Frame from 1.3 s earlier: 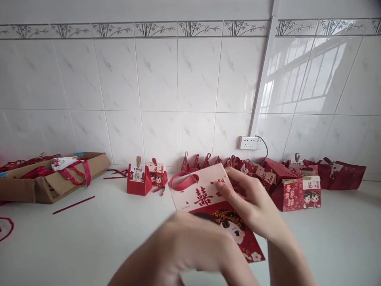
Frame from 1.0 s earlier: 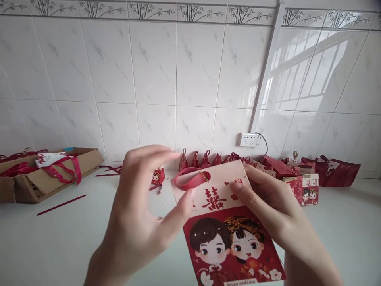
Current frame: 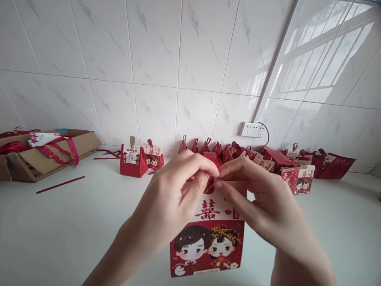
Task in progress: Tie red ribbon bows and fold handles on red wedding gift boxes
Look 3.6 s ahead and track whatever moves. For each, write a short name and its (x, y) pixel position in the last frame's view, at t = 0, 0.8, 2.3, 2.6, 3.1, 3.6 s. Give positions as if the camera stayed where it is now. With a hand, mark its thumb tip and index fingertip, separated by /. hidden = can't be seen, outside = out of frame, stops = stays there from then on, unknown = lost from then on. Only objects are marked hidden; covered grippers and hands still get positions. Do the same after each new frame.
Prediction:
red gift box with cartoon couple and red handle: (207, 226) (221, 242) (216, 244) (218, 243) (213, 239) (213, 237)
left hand: (206, 173)/(218, 171) (206, 193)/(223, 150) (208, 191)/(228, 151) (212, 188)/(230, 151) (214, 178)/(226, 151) (213, 177)/(222, 147)
right hand: (218, 187)/(217, 185) (230, 194)/(228, 196) (223, 195)/(228, 165) (227, 191)/(229, 162) (222, 192)/(221, 161) (222, 189)/(220, 160)

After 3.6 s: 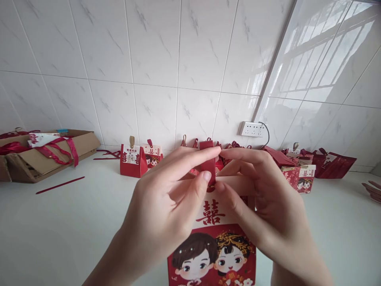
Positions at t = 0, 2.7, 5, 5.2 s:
red gift box with cartoon couple and red handle: (212, 237) (213, 168) (222, 166) (231, 148)
left hand: (212, 176)/(221, 146) (176, 154)/(163, 159) unknown
right hand: (222, 188)/(219, 158) (205, 230)/(263, 128) (226, 199)/(263, 131) (258, 157)/(277, 130)

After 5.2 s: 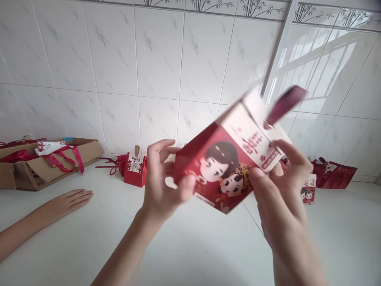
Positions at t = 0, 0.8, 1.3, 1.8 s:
red gift box with cartoon couple and red handle: (229, 159) (223, 182) (217, 187) (224, 183)
left hand: (194, 170)/(179, 146) (175, 151)/(185, 157) unknown
right hand: (254, 168)/(269, 143) (257, 167)/(281, 143) (257, 170)/(269, 155) (294, 166)/(284, 172)

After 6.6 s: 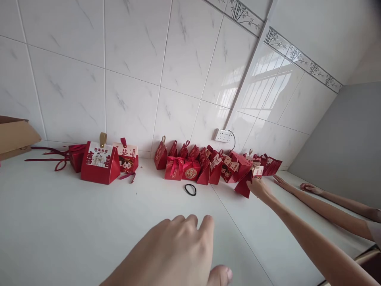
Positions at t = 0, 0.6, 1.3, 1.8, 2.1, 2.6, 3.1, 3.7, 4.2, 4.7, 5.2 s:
red floral gift box with gold handle: (245, 184) (187, 221) (153, 278) (213, 254) (226, 252) (233, 250) (235, 251) (216, 219) (218, 240) (219, 243) (227, 247)
left hand: (213, 265)/(208, 242) (186, 173)/(186, 163) (156, 139)/(163, 154) (205, 154)/(213, 176) (188, 141)/(202, 166) (215, 191)/(231, 179) (215, 195)/(230, 178) (196, 183)/(206, 159) (204, 178)/(213, 155) (208, 176)/(213, 169) (201, 187)/(226, 164)
right hand: (249, 181)/(250, 187) (198, 200)/(203, 214) (180, 277)/outside (205, 199)/(199, 198) (222, 189)/(220, 202) (228, 184)/(230, 198) (223, 194)/(227, 201) (204, 206)/(200, 183) (223, 179)/(207, 178) (220, 185)/(211, 182) (220, 187)/(214, 186)

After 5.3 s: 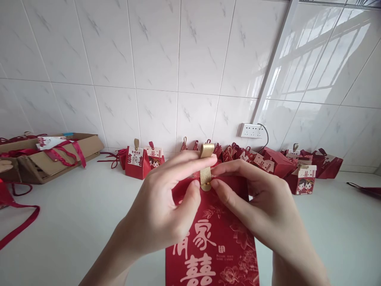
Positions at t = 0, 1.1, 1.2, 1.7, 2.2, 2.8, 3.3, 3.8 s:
red floral gift box with gold handle: (211, 237) (211, 238) (211, 237) (212, 235) (211, 235) (204, 223) (218, 157) (209, 153)
left hand: (195, 182)/(219, 160) (199, 182)/(220, 159) (199, 182)/(220, 159) (197, 181)/(219, 158) (196, 188)/(219, 161) (182, 175)/(196, 140) (197, 169)/(185, 128) (212, 183)/(180, 124)
right hand: (215, 180)/(210, 180) (214, 184)/(210, 183) (214, 183)/(211, 183) (216, 183)/(209, 184) (219, 182)/(210, 181) (220, 188)/(214, 171) (237, 142)/(231, 147) (231, 150)/(235, 139)

